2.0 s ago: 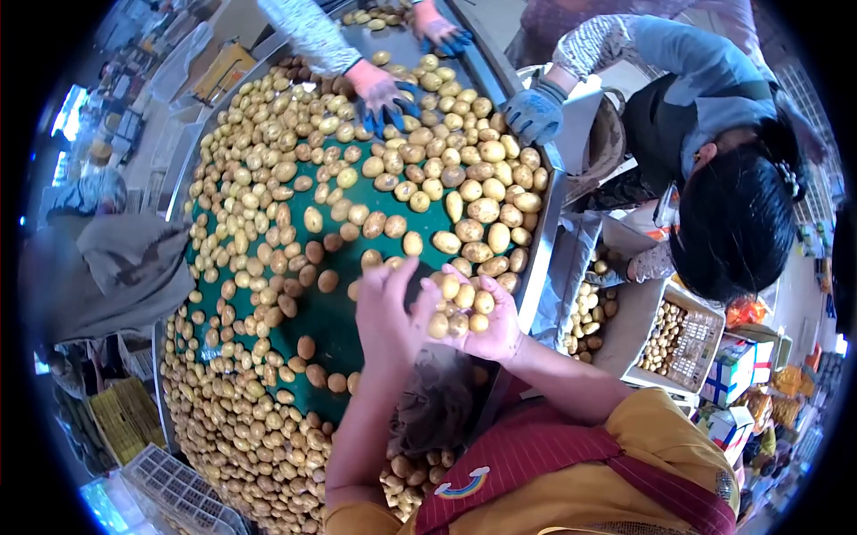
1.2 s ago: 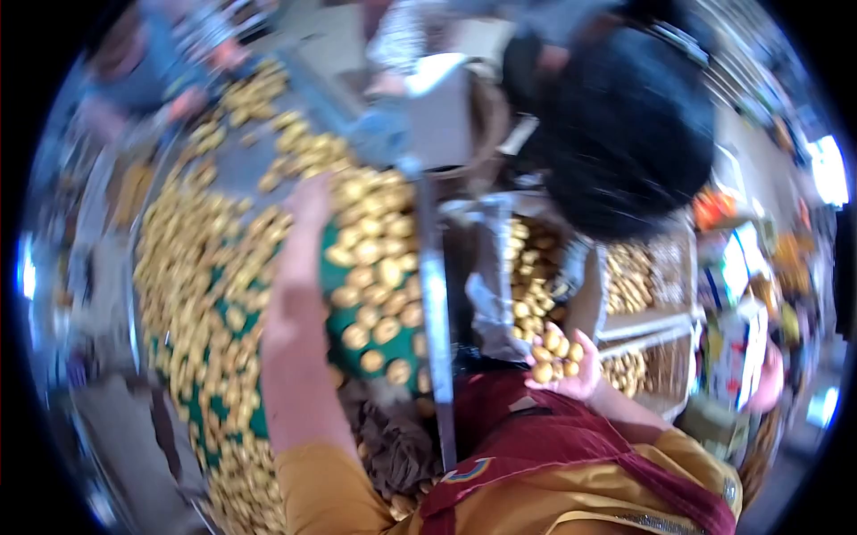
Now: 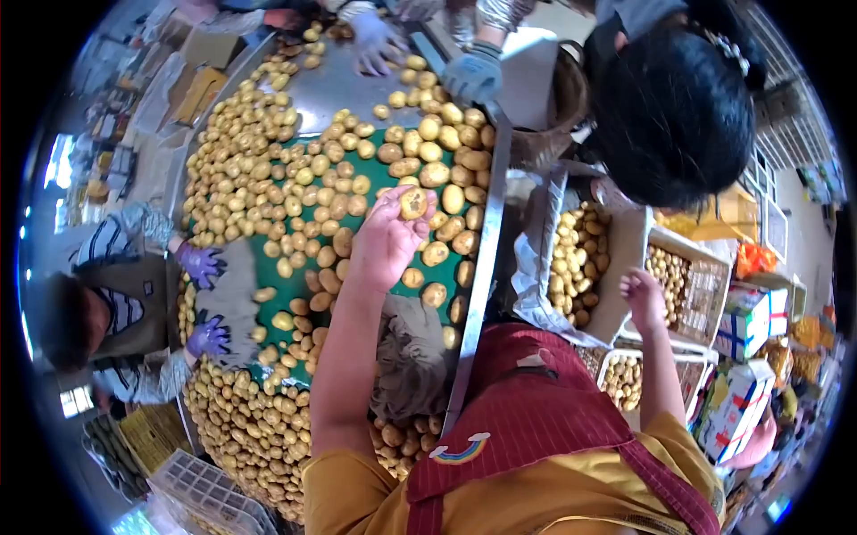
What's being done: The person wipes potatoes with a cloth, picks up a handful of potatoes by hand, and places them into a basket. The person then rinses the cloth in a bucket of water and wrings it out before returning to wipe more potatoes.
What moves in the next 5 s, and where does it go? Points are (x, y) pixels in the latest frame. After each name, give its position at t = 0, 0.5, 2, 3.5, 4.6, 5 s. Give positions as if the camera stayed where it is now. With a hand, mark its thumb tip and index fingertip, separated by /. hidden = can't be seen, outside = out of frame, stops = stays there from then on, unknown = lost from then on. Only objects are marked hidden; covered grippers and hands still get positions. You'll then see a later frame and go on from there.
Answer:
grey-brown wiping cloth: (408, 358) (408, 358) (373, 443) (328, 397) (334, 334) (290, 281)
yellow potato with a dark blemish: (414, 203) (565, 297) hidden hidden hidden hidden
left hand: (398, 199)/(409, 188) (503, 315)/(496, 281) (360, 478)/(346, 459) (299, 447)/(281, 432) (334, 330)/(310, 328) (235, 286)/(238, 285)
right hand: (636, 270)/(631, 270) (545, 304)/(546, 293) (400, 460)/(372, 448) (605, 337)/(619, 294) (390, 356)/(386, 344) (300, 240)/(294, 217)

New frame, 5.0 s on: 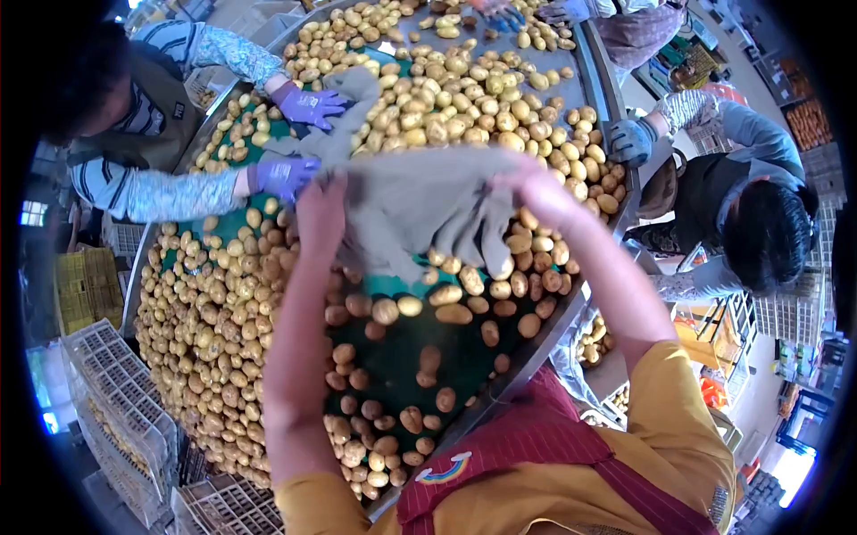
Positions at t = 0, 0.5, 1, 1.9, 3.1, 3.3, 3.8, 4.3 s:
grey-brown wiping cloth: (422, 203) (438, 164) (416, 239) (284, 481) outside outside outside outside
left hand: (342, 169)/(333, 171) (431, 215)/(416, 180) (385, 284)/(381, 238) (124, 452)/(120, 416) outside outside outside outside
right hand: (488, 174)/(476, 147) (477, 227)/(451, 194) (483, 309)/(445, 285) (692, 313)/(676, 290) (462, 471)/(382, 454) (559, 516)/(490, 509) outside outside

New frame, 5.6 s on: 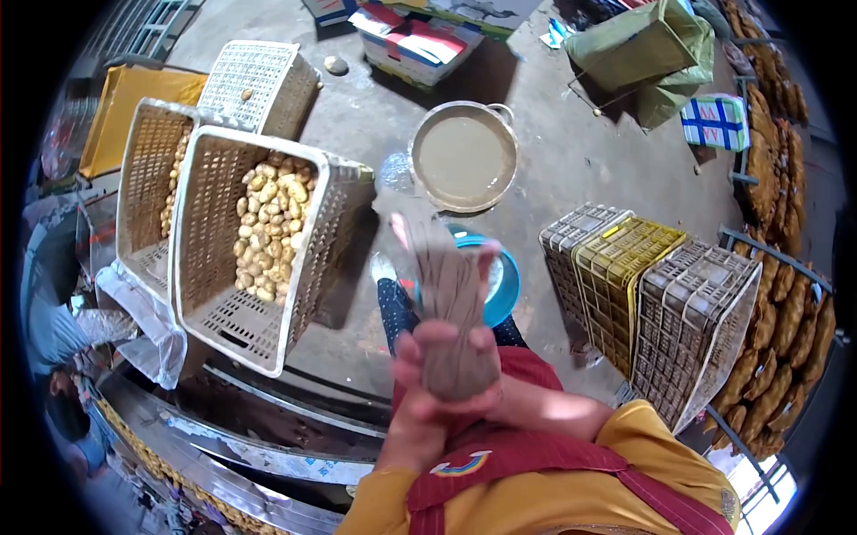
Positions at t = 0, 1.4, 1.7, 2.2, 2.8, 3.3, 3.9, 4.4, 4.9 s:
grey-brown wiping cloth: (449, 310) (530, 184) (516, 169) (497, 164) (476, 144) (476, 184) (480, 212) (501, 226) (528, 196)
left hand: (412, 305)/(390, 297) (538, 195)/(541, 195) (525, 175)/(530, 175) (512, 175)/(518, 167) (483, 148)/(488, 153) (458, 143)/(423, 134) (461, 184)/(464, 176) (500, 246)/(503, 241) (514, 177)/(521, 171)
right hand: (474, 336)/(441, 335) (499, 171)/(501, 178) (484, 167)/(485, 174) (466, 161)/(466, 168) (484, 160)/(476, 151) (495, 206)/(471, 215) (514, 267)/(506, 249) (496, 185)/(501, 178) (474, 172)/(483, 166)

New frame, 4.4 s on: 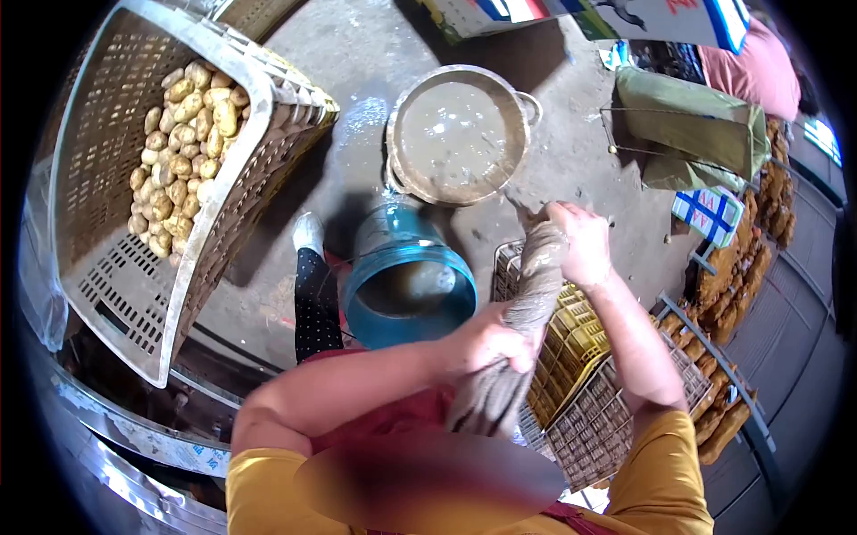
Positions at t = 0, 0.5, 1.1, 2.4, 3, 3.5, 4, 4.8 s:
grey-brown wiping cloth: (528, 310) (580, 283) (519, 214) (546, 283) (536, 282) (373, 455) (172, 525) hidden
left hand: (527, 356)/(532, 348) (589, 265)/(595, 253) (491, 250)/(479, 204) (569, 323)/(579, 308) (551, 330)/(561, 313) (379, 398)/(402, 419) (110, 490)/(122, 503) unknown
right hand: (533, 234)/(542, 226) (505, 194)/(519, 191) (535, 253)/(514, 248) (489, 228)/(506, 220) (478, 208)/(496, 197) (436, 312)/(467, 249) outside/(167, 519) unknown

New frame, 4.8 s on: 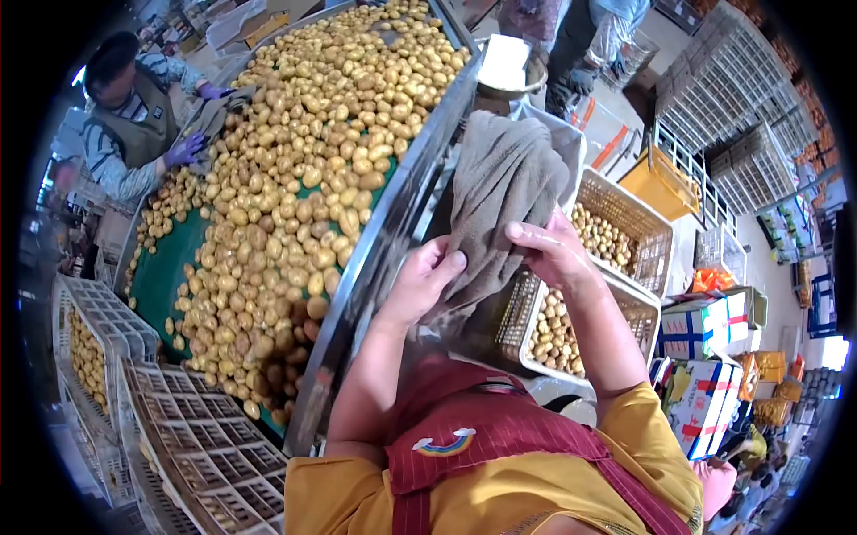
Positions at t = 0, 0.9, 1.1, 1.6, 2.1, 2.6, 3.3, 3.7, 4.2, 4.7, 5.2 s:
grey-brown wiping cloth: (498, 203) (440, 12) outside (368, 18) (364, 38) (368, 69) (361, 58) (366, 71) (380, 78) (373, 69) (358, 55)
left hand: (459, 249)/(471, 242) outside outside (269, 55)/(263, 61) (297, 105)/(291, 109) (368, 83)/(370, 68) (358, 70)/(353, 53) (364, 104)/(367, 80) (361, 113)/(383, 90) (339, 113)/(363, 92) (335, 87)/(351, 72)
right hand: (506, 223)/(501, 181) (525, 8)/outside outside outside (466, 50)/(450, 42) (390, 78)/(378, 64) (376, 69)/(365, 63) (405, 94)/(378, 81) (415, 109)/(392, 103) (395, 96)/(378, 94) (372, 73)/(369, 67)

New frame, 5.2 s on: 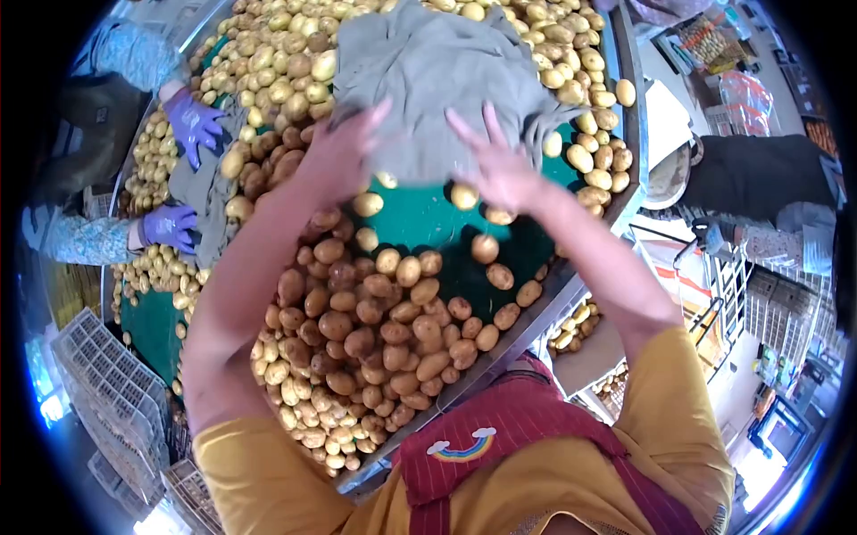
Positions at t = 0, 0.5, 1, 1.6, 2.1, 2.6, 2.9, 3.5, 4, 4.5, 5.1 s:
grey-brown wiping cloth: (435, 91) (435, 108) (480, 121) (376, 43) (405, 180) (431, 235) (428, 212) (436, 219) (368, 299) (367, 308) (367, 308)
small yellow-brown potato: hidden hidden hidden hidden hidden (303, 103) (581, 238) hidden hidden hidden hidden
small yellow-brown potato: hidden hidden hidden hidden hidden hidden hidden hidden (368, 108) (397, 108) (473, 132)
left hand: (370, 165)/(410, 137) (394, 155)/(421, 132) (363, 101)/(379, 76) (328, 96)/(342, 63) (400, 296)/(411, 255) (435, 345)/(442, 323) (417, 353)/(408, 342) (434, 352)/(422, 329) (345, 401)/(333, 386) (309, 324)/(311, 295) (357, 126)/(359, 125)
right hand: (454, 167)/(452, 127) (464, 165)/(450, 136) (537, 105)/(519, 79) (371, 110)/(354, 80) (408, 228)/(409, 213) (309, 108)/(302, 96) (587, 221)/(574, 214) (552, 365)/(595, 308) (370, 119)/(359, 110) (391, 119)/(390, 107) (481, 131)/(478, 141)

